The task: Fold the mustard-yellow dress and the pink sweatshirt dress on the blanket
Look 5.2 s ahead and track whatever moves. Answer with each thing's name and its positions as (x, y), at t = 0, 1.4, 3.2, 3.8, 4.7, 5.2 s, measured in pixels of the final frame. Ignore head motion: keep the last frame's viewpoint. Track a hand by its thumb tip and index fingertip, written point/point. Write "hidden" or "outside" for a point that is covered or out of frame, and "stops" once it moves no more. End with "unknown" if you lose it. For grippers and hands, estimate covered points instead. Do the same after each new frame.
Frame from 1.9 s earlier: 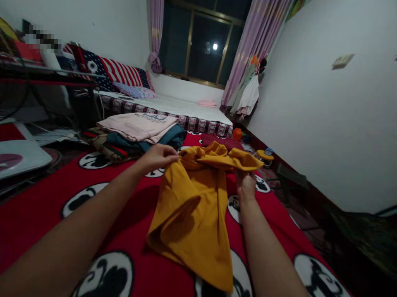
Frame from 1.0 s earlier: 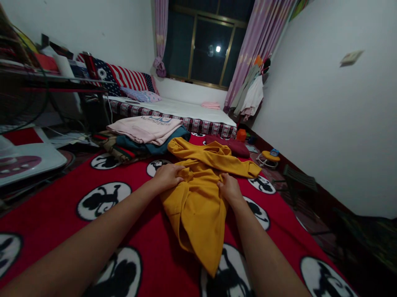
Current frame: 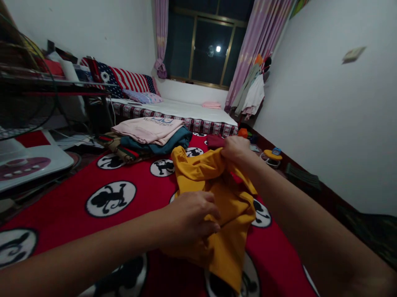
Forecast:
mustard-yellow dress: (220, 202) (207, 204) (193, 218) (197, 218) (206, 210) (204, 200)
left hand: (219, 229)/(220, 225) (160, 153)/(171, 150) (168, 178)/(165, 155) (174, 168)/(179, 169) (147, 208)/(166, 212) (138, 186)/(143, 188)
right hand: (222, 153)/(223, 149) (248, 156)/(250, 154) (214, 177)/(217, 158) (224, 169)/(230, 169) (268, 221)/(255, 210) (282, 219)/(271, 216)

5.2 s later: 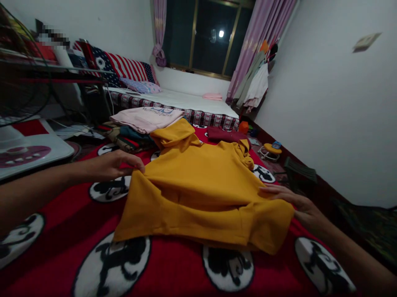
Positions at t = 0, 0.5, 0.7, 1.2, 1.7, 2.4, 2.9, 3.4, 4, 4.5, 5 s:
mustard-yellow dress: (203, 188) (205, 196) (207, 197) (204, 196) (203, 199) (199, 194) (200, 195) (203, 201) (208, 199) (221, 205) (221, 205)
left hand: (140, 173)/(145, 176) (152, 177)/(158, 182) (202, 166)/(206, 165) (200, 154)/(196, 148) (201, 157)/(193, 148) (167, 144)/(160, 133) (206, 119)/(210, 112) (164, 171)/(153, 172) (178, 179)/(175, 169) (215, 179)/(220, 176) (207, 175)/(203, 163)
right hand: (278, 206)/(269, 203) (275, 216)/(266, 213) (232, 170)/(225, 164) (222, 160)/(224, 153) (211, 160)/(213, 159) (205, 164)/(204, 160) (192, 168)/(186, 161) (198, 164)/(199, 149) (218, 138)/(215, 144) (233, 160)/(233, 158) (223, 160)/(223, 154)

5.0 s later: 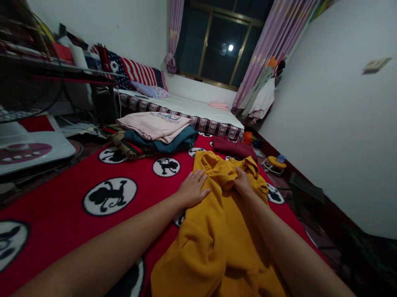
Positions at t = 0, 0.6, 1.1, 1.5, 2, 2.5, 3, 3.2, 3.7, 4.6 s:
mustard-yellow dress: (225, 227) (226, 220) (223, 217) (218, 218) (220, 222) (219, 200) (219, 196) (219, 195) (220, 201) (218, 205)
left hand: (211, 190)/(207, 175) (210, 189)/(208, 177) (206, 179)/(208, 177) (199, 173)/(201, 168) (208, 182)/(204, 170) (194, 171)/(192, 163) (195, 186)/(194, 181) (186, 214)/(185, 197) (184, 234)/(199, 220) (182, 220)/(183, 223)
right hand: (229, 174)/(229, 168) (227, 159)/(228, 154) (223, 162)/(223, 160) (200, 159)/(210, 160) (215, 151)/(215, 153) unknown

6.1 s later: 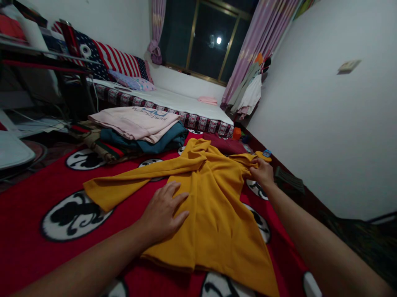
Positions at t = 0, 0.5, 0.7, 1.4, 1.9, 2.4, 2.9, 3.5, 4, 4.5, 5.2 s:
mustard-yellow dress: (208, 210) (208, 208) (210, 203) (209, 203) (215, 205) (213, 222) (203, 212) (203, 208) (205, 205) (203, 207) (202, 222)
left hand: (186, 211)/(188, 196) (186, 209)/(188, 197) (186, 209)/(188, 197) (171, 187)/(174, 181) (174, 204)/(175, 192) unknown
right hand: (250, 170)/(247, 165) (228, 164)/(233, 158) (237, 151)/(238, 147) (240, 204)/(244, 190) (260, 242)/(255, 216) (274, 261)/(263, 244) (210, 184)/(212, 175) (211, 185)/(212, 176) (214, 173)/(214, 165) (209, 171)/(210, 162) (213, 171)/(210, 170)

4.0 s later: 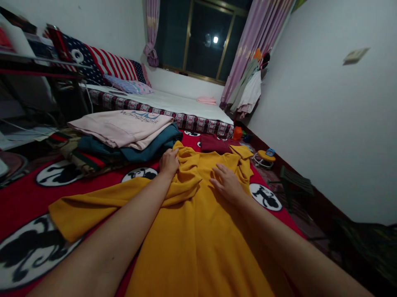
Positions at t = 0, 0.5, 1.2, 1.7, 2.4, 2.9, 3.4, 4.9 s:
mustard-yellow dress: (202, 219) (200, 221) (197, 243) (199, 271) (212, 235) (208, 219) (203, 217) (205, 261)
left hand: (176, 157)/(179, 150) (176, 158)/(180, 152) (141, 187)/(144, 177) (162, 170)/(165, 169) (189, 203)/(191, 190) (189, 203)/(191, 189) (190, 204)/(192, 188) (179, 195)/(193, 185)
right hand: (212, 181)/(211, 171) (206, 179)/(207, 167) (210, 180)/(207, 177) (170, 194)/(172, 180) (243, 168)/(240, 163) (207, 157)/(207, 159) unknown

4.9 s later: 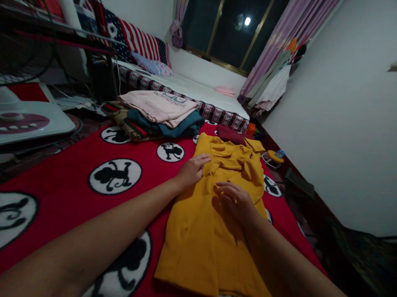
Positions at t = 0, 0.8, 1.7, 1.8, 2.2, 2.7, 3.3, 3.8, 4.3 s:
mustard-yellow dress: (218, 210) (220, 209) (222, 205) (221, 204) (221, 198) (221, 206) (225, 209) (226, 208) (223, 197)
left hand: (202, 166)/(213, 161) (213, 188)/(213, 173) (214, 189)/(215, 174) (214, 189)/(215, 174) (215, 189)/(216, 174) (211, 181)/(211, 164) (209, 179)/(212, 172) (212, 184)/(215, 175) (196, 153)/(201, 154)
right hand: (222, 194)/(215, 192) (227, 195)/(217, 195) (235, 153)/(235, 148) (231, 152)/(234, 147) (222, 145)/(223, 141) (211, 156)/(210, 150) (240, 200)/(242, 189) (334, 168)/(319, 154) (243, 189)/(231, 201)

